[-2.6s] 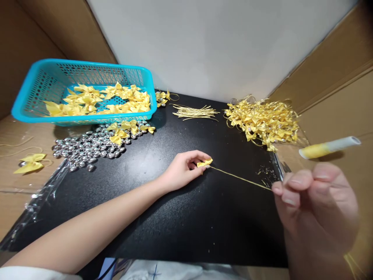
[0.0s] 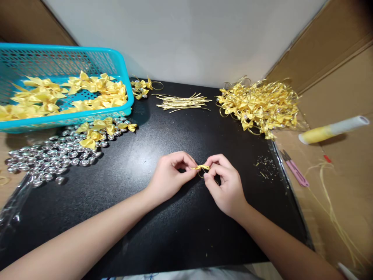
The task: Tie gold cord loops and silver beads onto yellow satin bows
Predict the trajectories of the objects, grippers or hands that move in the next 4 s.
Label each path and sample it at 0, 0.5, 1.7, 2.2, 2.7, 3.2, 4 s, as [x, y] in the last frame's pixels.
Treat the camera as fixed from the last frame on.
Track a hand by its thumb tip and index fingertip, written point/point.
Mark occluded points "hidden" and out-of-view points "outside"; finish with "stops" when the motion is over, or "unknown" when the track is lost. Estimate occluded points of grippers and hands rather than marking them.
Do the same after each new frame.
thin yellow thread with needle: [201, 176] [200, 173] [199, 172] [200, 171] [202, 184] [213, 178] [207, 180]
left hand: [200, 170]/[195, 173] [199, 169]/[194, 172] [197, 167]/[196, 169] [196, 170]/[198, 173] [194, 168]/[196, 171] [195, 171]/[196, 176] [199, 172]/[201, 179]
right hand: [207, 175]/[212, 186] [207, 174]/[208, 185] [206, 171]/[204, 181] [207, 172]/[202, 181] [204, 172]/[201, 177] [203, 171]/[200, 178] [212, 165]/[212, 170]

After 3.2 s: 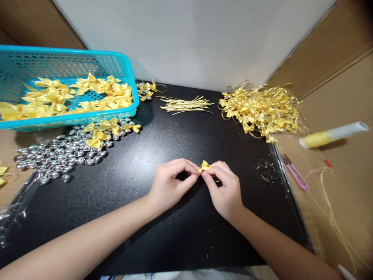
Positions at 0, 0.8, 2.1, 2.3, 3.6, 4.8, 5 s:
yellow satin bow with silver bead: [204, 166] [209, 169] [205, 166] [203, 174] [201, 175] [205, 170] [206, 169]
thin yellow thread with needle: [214, 180] [209, 181] [258, 160] [251, 157] [209, 174] [222, 166] [218, 173]
left hand: [197, 172]/[198, 177] [202, 173]/[203, 180] [198, 165]/[196, 167] [204, 174]/[205, 175] [201, 167]/[196, 169] [198, 166]/[207, 165] [202, 171]/[206, 163]
right hand: [205, 172]/[202, 179] [214, 167]/[214, 171] outside [352, 142]/[350, 147] [216, 179]/[215, 180] [246, 152]/[244, 160] [234, 171]/[230, 186]

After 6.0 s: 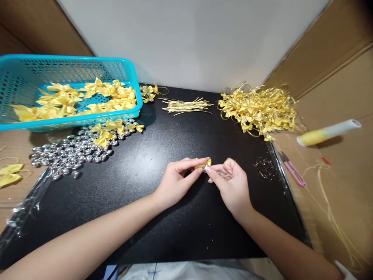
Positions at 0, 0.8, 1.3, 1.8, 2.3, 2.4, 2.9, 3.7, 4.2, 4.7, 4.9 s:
yellow satin bow with silver bead: [205, 164] [203, 164] [202, 165] [199, 177] [201, 180] [199, 181] [200, 185] [203, 173] [203, 176] [203, 171] [202, 172]
thin yellow thread with needle: [220, 174] [217, 175] [222, 174] [226, 167] [230, 157] [232, 154] [232, 160] stops
left hand: [203, 170]/[209, 161] [205, 171]/[207, 159] [205, 173]/[207, 159] [204, 177]/[206, 175] [205, 184]/[209, 179] [205, 184]/[208, 180] [206, 189]/[208, 183] [203, 177]/[206, 170] [203, 175]/[205, 173] [206, 183]/[205, 172] [204, 183]/[204, 169]
right hand: [207, 167]/[227, 174] [208, 170]/[219, 187] [212, 174]/[231, 185] [258, 139]/[267, 154] [214, 172]/[208, 168] [207, 178]/[208, 186] [210, 170]/[232, 184] [210, 176]/[229, 190] [213, 175]/[234, 191] [208, 178]/[227, 194] [211, 176]/[232, 189]

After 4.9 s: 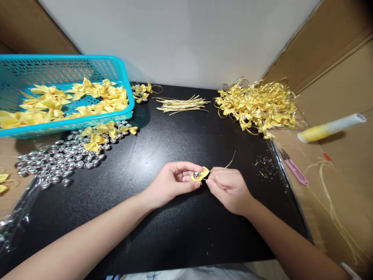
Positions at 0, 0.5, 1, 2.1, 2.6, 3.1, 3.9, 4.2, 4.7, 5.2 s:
yellow satin bow with silver bead: [200, 175] [199, 175] [191, 162] [198, 174] [209, 192] [210, 192] [207, 203] [208, 201] [202, 201] [202, 201]
thin yellow thread with needle: [230, 161] [230, 161] [208, 167] [220, 151] [204, 153] [196, 156] stops
short gold cord: hidden hidden hidden hidden hidden hidden hidden hidden [182, 90] [187, 155]
left hand: [202, 187]/[202, 172] [203, 185]/[203, 174] [192, 170]/[190, 160] [194, 186]/[202, 187] [206, 204]/[215, 201] [206, 205]/[211, 198] [204, 203]/[212, 197] [203, 200]/[210, 196] [197, 187]/[204, 182] [176, 154]/[180, 148]
right hand: [209, 179]/[231, 192] [209, 180]/[231, 193] [219, 168]/[233, 180] [255, 136]/[254, 138] [205, 119]/[207, 118] [187, 121]/[189, 116] [187, 110]/[188, 111] [186, 106]/[186, 109] [191, 102]/[185, 103] [201, 158]/[194, 161]

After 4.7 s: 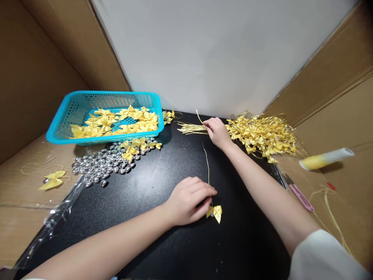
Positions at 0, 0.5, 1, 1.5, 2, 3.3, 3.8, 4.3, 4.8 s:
short gold cord: [200, 118] [203, 169] [206, 175] [206, 175] [206, 178] [207, 182] [208, 196] [210, 200] [210, 197]
left hand: [210, 198]/[216, 195] [194, 167]/[196, 163] [201, 178]/[199, 179] [197, 176]/[194, 180] [203, 177]/[198, 178] [206, 184]/[202, 184] [206, 187]/[207, 187] stops
right hand: [206, 127]/[201, 127] [214, 173]/[208, 175] [216, 181]/[212, 181] [217, 179]/[213, 182] [210, 183]/[212, 183] [210, 186]/[211, 184] [213, 188]/[209, 189] [215, 186]/[210, 189] [213, 186]/[208, 183]

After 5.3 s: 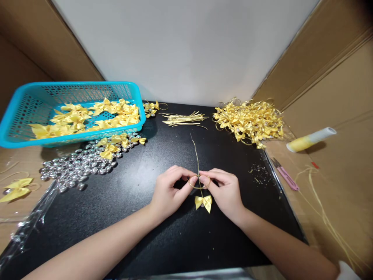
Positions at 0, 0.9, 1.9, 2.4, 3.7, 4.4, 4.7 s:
yellow satin bow with silver bead: [203, 202] [203, 202] [203, 202] [204, 201] [203, 185] [204, 180] [203, 182]
short gold cord: [198, 188] [197, 187] [202, 179] [207, 214] [201, 189] [208, 191] [207, 193]
left hand: [195, 179]/[197, 181] [196, 177]/[196, 182] [198, 192]/[195, 189] [202, 203]/[200, 201] [201, 186]/[198, 187] [199, 186]/[199, 179] [204, 187]/[205, 185]
right hand: [202, 177]/[196, 175] [202, 176]/[198, 180] [206, 173]/[204, 178] [211, 201]/[209, 209] [209, 184]/[205, 188] stops

